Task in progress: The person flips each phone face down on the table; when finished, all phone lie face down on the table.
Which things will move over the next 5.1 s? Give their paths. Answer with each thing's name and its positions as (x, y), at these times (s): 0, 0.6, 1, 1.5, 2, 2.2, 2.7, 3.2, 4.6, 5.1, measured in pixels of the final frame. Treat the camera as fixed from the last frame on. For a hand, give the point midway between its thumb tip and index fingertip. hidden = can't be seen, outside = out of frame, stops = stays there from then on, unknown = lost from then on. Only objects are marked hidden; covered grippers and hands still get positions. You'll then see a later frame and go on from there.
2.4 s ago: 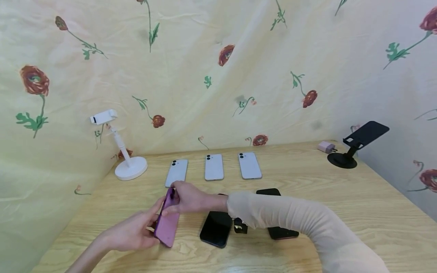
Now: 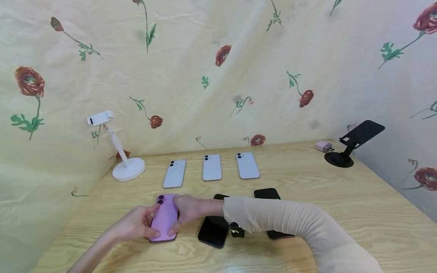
blue phone: (216, 223) (216, 223) (216, 223) (216, 223) (216, 223) (216, 223) (216, 223) (219, 219) (217, 215) (218, 211)
left hand: (166, 220) (166, 219) (167, 221) (168, 215) (206, 228) (215, 226) (222, 227) (222, 226) (220, 225) (222, 221)
right hand: (179, 222) (179, 222) (179, 223) (193, 213) (240, 205) (241, 206) (237, 208) (236, 208) (233, 202) (232, 197)

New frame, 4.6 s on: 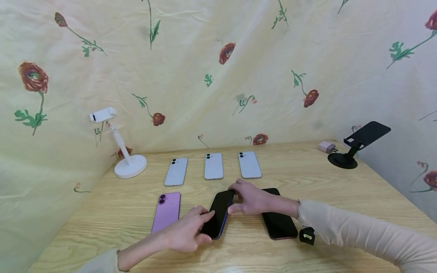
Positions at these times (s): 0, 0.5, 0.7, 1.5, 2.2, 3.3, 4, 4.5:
left hand: (221, 224) (223, 221) (224, 219) (225, 217) (223, 215) (219, 214) (218, 214) (216, 214)
right hand: (234, 201) (233, 196) (232, 195) (228, 195) (224, 202) (223, 211) stops

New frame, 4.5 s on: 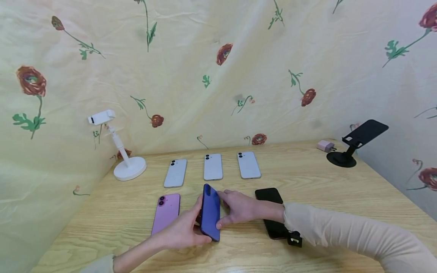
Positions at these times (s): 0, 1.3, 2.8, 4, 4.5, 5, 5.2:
left hand: (215, 214) (215, 221) (245, 221) (286, 221) stops
right hand: (222, 211) (226, 213) (272, 191) (289, 203) stops

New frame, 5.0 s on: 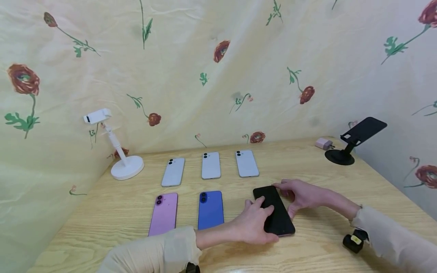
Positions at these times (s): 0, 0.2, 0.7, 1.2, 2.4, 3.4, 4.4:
pink phone: (274, 211) (274, 210) (274, 207) (271, 206) (266, 205) (261, 204) (257, 206)
left hand: (284, 223) (283, 222) (284, 216) (284, 214) (279, 215) (273, 216) (271, 215)
right hand: (285, 202) (285, 201) (284, 196) (280, 192) (270, 191) (265, 190) (263, 198)

